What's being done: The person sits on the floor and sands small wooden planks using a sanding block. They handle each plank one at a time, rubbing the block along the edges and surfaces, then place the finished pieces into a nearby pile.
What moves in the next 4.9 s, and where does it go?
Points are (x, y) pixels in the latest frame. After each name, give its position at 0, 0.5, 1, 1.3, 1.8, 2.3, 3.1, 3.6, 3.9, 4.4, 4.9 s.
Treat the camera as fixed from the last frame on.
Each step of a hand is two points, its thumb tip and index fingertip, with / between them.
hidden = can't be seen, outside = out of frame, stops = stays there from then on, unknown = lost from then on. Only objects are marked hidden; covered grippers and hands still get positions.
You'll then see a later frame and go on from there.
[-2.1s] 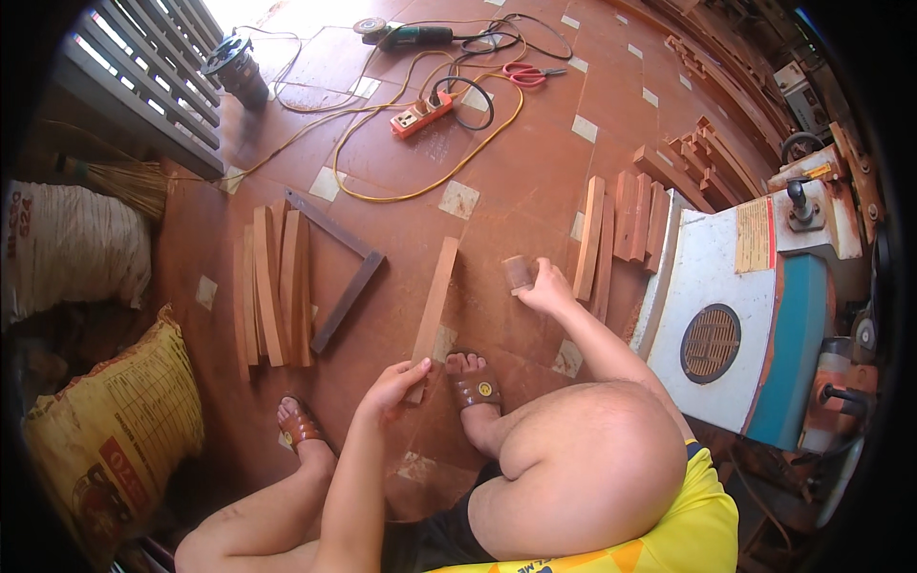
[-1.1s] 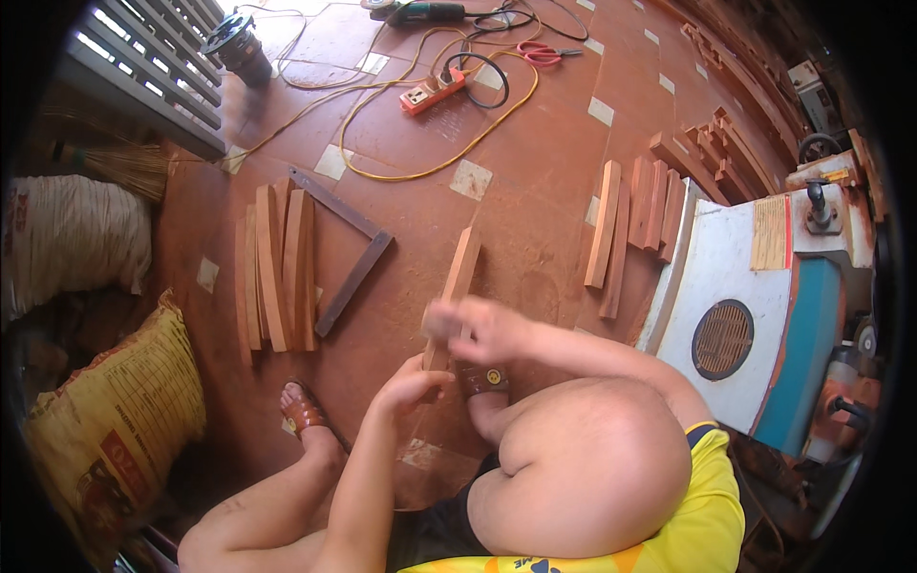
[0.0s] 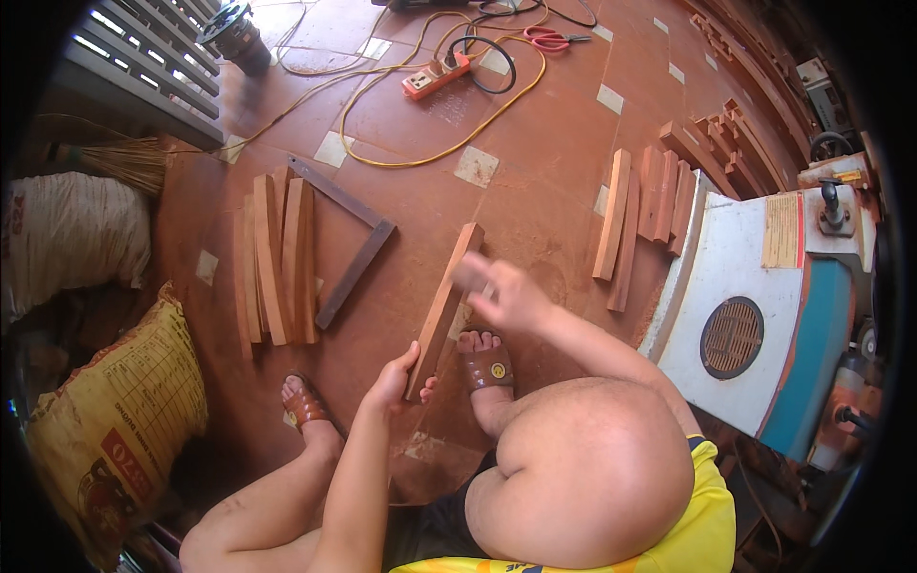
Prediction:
small brown sanding block: (471, 274) (439, 342) (489, 249) (475, 267) (483, 245) (445, 324) (452, 311) (481, 258) (487, 257) (474, 294) (467, 334)
left hand: (414, 339)/(435, 364) (420, 341)/(430, 366) (424, 346)/(426, 368) (426, 346)/(426, 369) (427, 346)/(430, 369) (421, 345)/(425, 367) (425, 346)/(425, 371) (432, 346)/(430, 367) (449, 357)/(419, 360) (454, 362)/(426, 366) (454, 362)/(427, 367)
right hand: (474, 299)/(468, 253) (460, 363)/(433, 328) (488, 275)/(491, 233) (477, 290)/(474, 249) (484, 267)/(485, 226) (457, 346)/(440, 305) (461, 333)/(448, 291) (479, 285)/(483, 242) (489, 280)/(490, 240) (479, 321)/(471, 277) (480, 353)/(459, 315)

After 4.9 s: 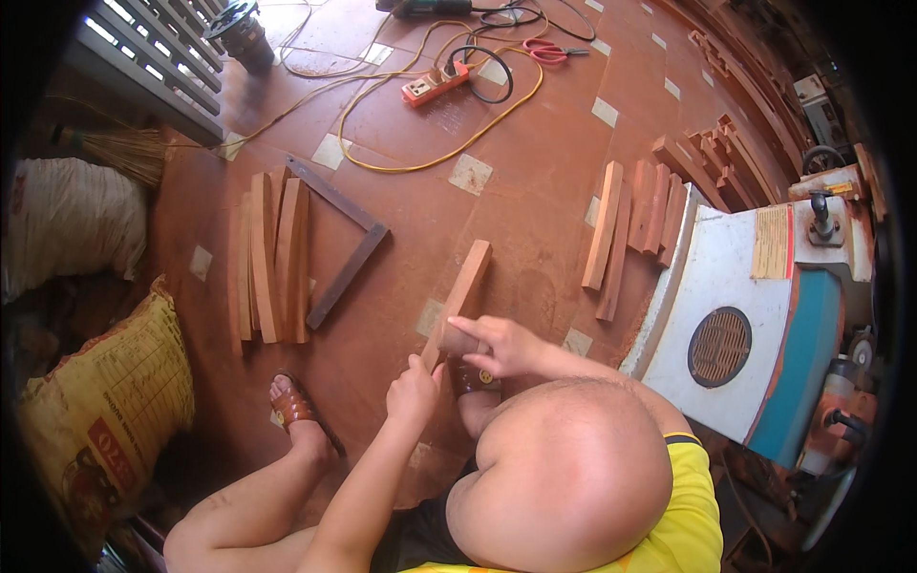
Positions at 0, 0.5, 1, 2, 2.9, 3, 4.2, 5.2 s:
small brown sanding block: (458, 338) (494, 261) (481, 282) (485, 285) (465, 310) (458, 332) (442, 360) (457, 328)
left hand: (444, 366)/(416, 369) (449, 362)/(421, 366) (446, 359)/(419, 365) (450, 365)/(423, 369) (450, 368)/(423, 372) (448, 369)/(421, 373) (446, 367)/(420, 367) (431, 382)/(416, 370)
right hand: (470, 358)/(451, 318) (493, 284)/(498, 243) (482, 306)/(481, 263) (486, 310)/(481, 268) (478, 322)/(473, 280) (474, 344)/(463, 302) (464, 365)/(447, 326) (469, 343)/(459, 301)

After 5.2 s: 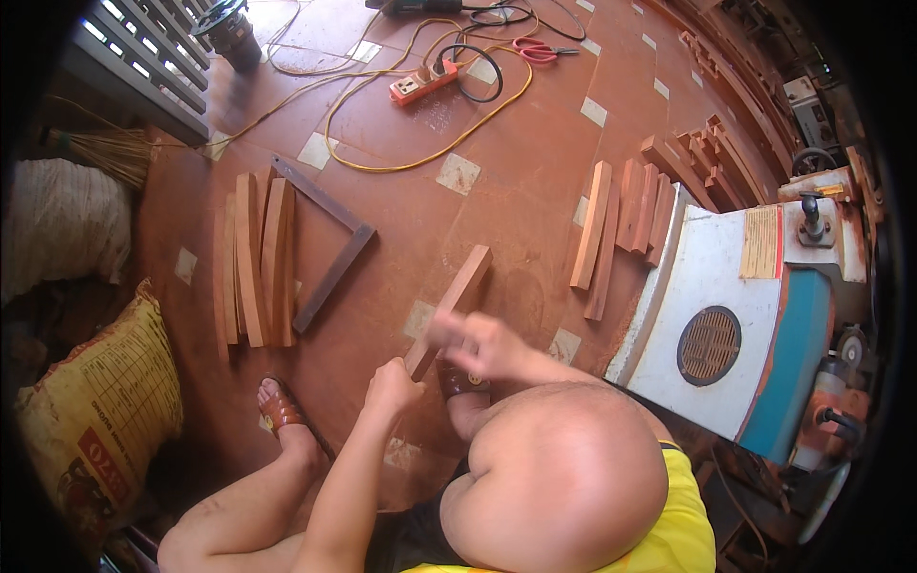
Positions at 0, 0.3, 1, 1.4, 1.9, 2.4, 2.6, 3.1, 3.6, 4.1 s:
small brown sanding block: (446, 329) (443, 342) (478, 278) (485, 303) (457, 300) (437, 339) (486, 279) (430, 349) (432, 360) (492, 279)
right hand: (457, 345)/(447, 302) (455, 359)/(445, 316) (473, 308)/(477, 266) (488, 324)/(491, 283) (466, 323)/(462, 282) (457, 354)/(445, 313) (479, 309)/(480, 270) (444, 356)/(438, 314) (454, 362)/(443, 321) (479, 309)/(489, 272)

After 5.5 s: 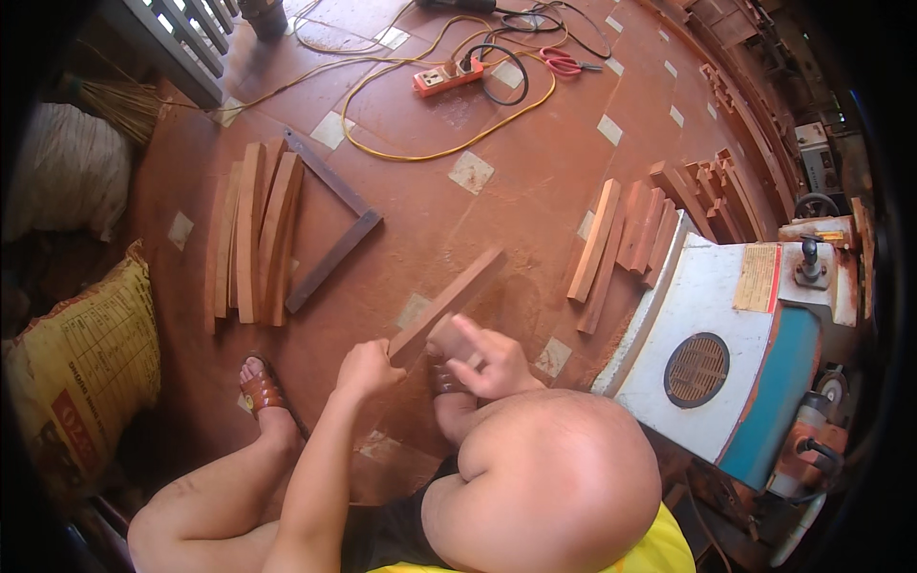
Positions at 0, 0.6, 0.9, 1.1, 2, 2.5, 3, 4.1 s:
reddish wooden plank: (433, 315) (386, 284) (396, 293) (410, 296) (453, 275) (421, 323) (428, 330) (432, 338)
small brown sanding block: (450, 338) (494, 314) (496, 310) (493, 304) (441, 345) (452, 316) (461, 287) (485, 282)
left hand: (402, 371)/(390, 358) (372, 344)/(354, 336) (367, 350)/(353, 341) (368, 341)/(359, 330) (451, 369)/(451, 347) (404, 388)/(407, 382) (420, 386)/(411, 384) (403, 394)/(394, 392)
right hand: (462, 352)/(469, 306) (488, 335)/(505, 295) (487, 331)/(509, 290) (484, 331)/(502, 294) (425, 343)/(430, 328) (452, 337)/(458, 298) (455, 318)/(456, 276) (466, 316)/(472, 277)

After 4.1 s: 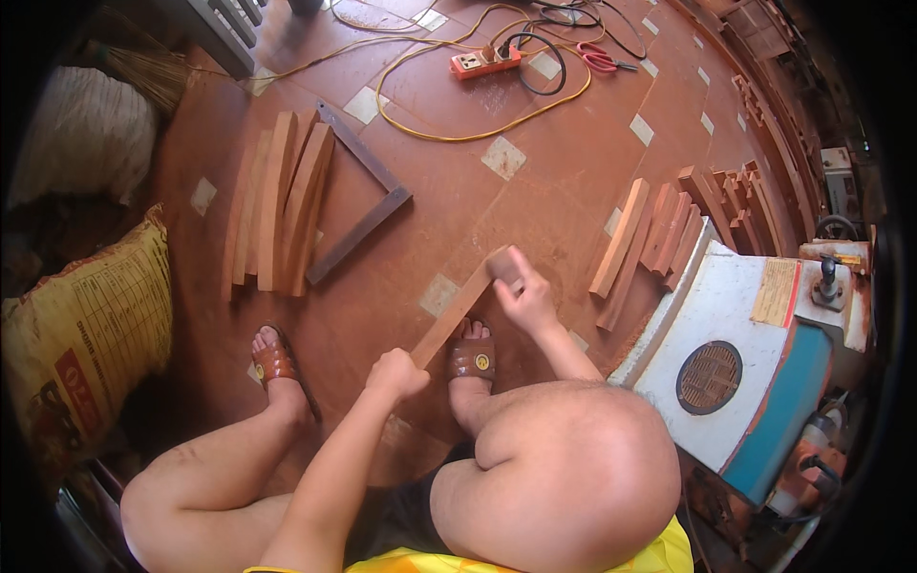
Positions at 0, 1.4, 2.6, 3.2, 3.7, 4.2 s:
small brown sanding block: (506, 268) (441, 346) (461, 320) (465, 295) (441, 350) (494, 272)
left hand: (415, 376)/(406, 374) (413, 376)/(407, 379) (432, 381)/(429, 386) (425, 375)/(421, 380) (419, 375)/(407, 377) (427, 372)/(407, 368)
right hand: (484, 301)/(493, 262) (455, 352)/(447, 309) (467, 336)/(464, 294) (466, 324)/(464, 280) (457, 355)/(445, 316) (488, 301)/(493, 264)

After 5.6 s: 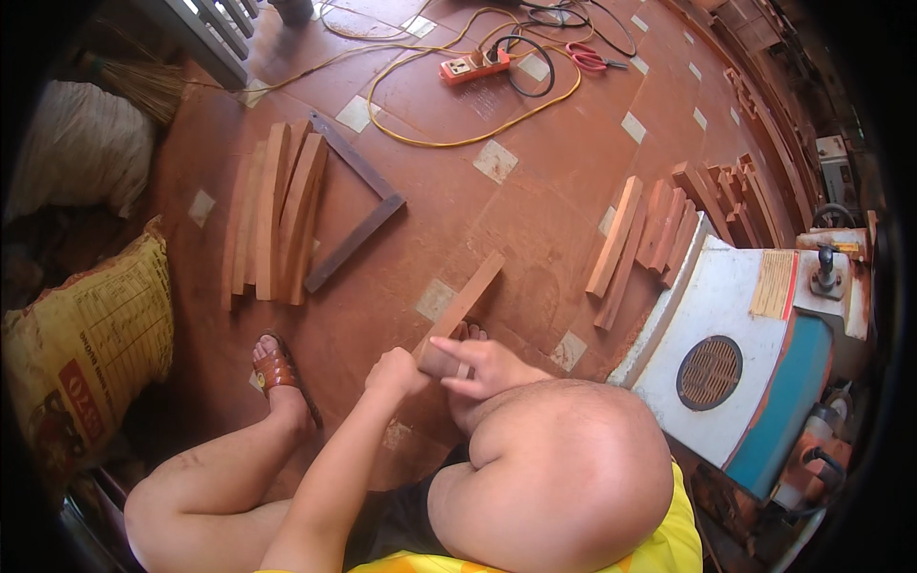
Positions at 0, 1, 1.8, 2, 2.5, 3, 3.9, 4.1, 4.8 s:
reddish wooden plank: (446, 325) (455, 316) (433, 308) (433, 330) (440, 337) (444, 331) (441, 337) (455, 326) (455, 325)
small brown sanding block: (441, 360) (535, 258) (502, 296) (469, 327) (490, 276) (491, 275) (448, 345) (509, 263) (511, 263)
left hand: (427, 376)/(410, 368) (433, 365)/(414, 359) (407, 363)/(396, 357) (405, 379)/(399, 381) (427, 375)/(418, 387) (437, 373)/(413, 383) (437, 382)/(413, 391) (441, 375)/(416, 387) (445, 372)/(420, 384)
right hand: (460, 365)/(449, 323) (523, 280)/(542, 246) (496, 322)/(510, 277) (475, 341)/(478, 297) (480, 304)/(492, 264) (479, 306)/(487, 267) (465, 348)/(462, 307) (498, 290)/(510, 254) (506, 278)/(521, 243)

